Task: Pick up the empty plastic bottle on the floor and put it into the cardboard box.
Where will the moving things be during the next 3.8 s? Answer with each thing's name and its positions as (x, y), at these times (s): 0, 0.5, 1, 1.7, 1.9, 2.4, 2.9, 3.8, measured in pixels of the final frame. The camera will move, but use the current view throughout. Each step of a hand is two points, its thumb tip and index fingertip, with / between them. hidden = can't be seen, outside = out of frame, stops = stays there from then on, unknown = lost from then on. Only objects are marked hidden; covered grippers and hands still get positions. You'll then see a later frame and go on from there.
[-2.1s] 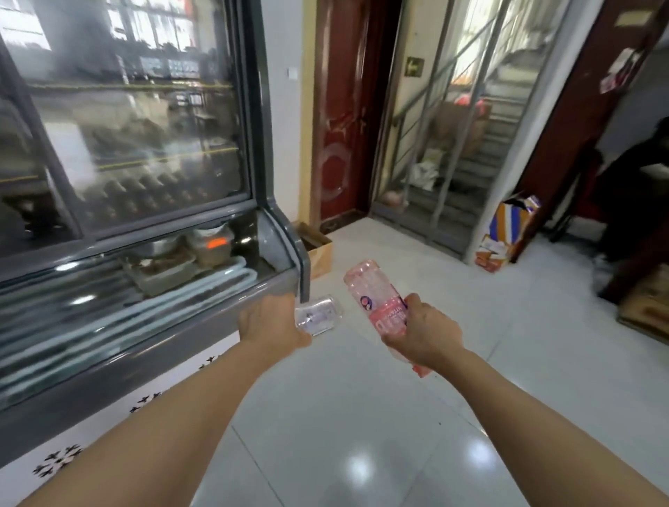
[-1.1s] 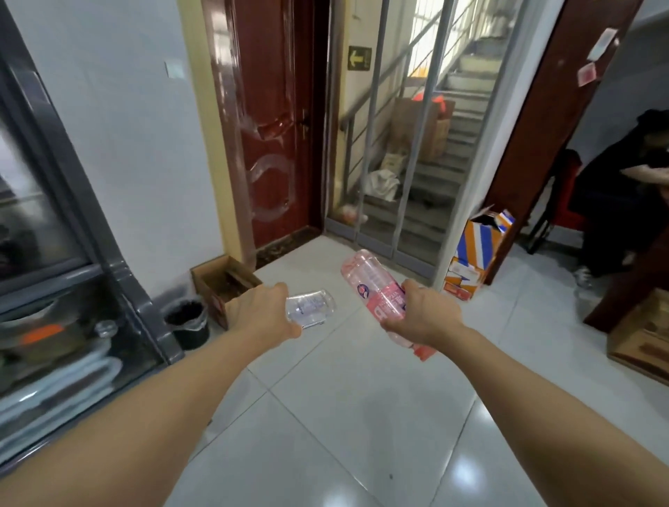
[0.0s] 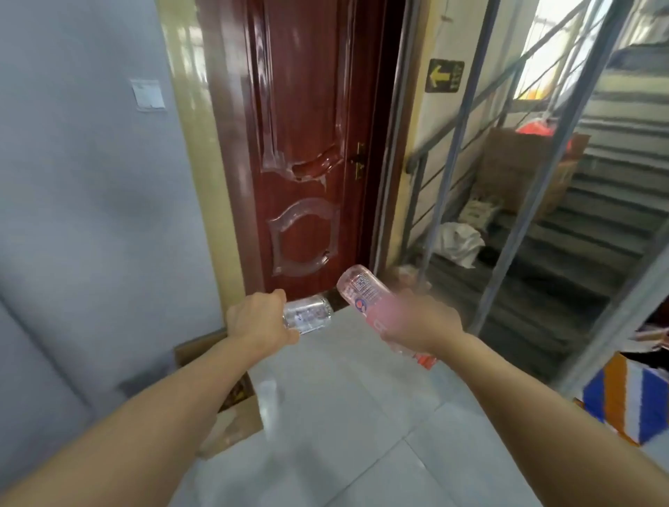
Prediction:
small clear plastic bottle: (298, 316) (283, 258) (248, 229) (217, 264) (205, 279) (192, 324) (203, 362) (217, 391)
pink plastic bottle with red cap: (380, 309) (333, 246) (289, 214) (232, 237) (217, 252) (197, 287) (205, 331) (210, 377)
left hand: (297, 331)/(282, 308) (286, 265)/(271, 256) (251, 234)/(234, 228) (225, 263)/(203, 267) (214, 278)/(194, 285) (199, 322)/(181, 335) (209, 358)/(201, 370) (222, 391)/(207, 402)
right hand: (380, 329)/(400, 299) (336, 257)/(346, 238) (295, 221)/(297, 208) (245, 239)/(232, 232) (231, 252)/(214, 246) (207, 287)/(192, 282) (214, 329)/(201, 329) (221, 376)/(211, 376)

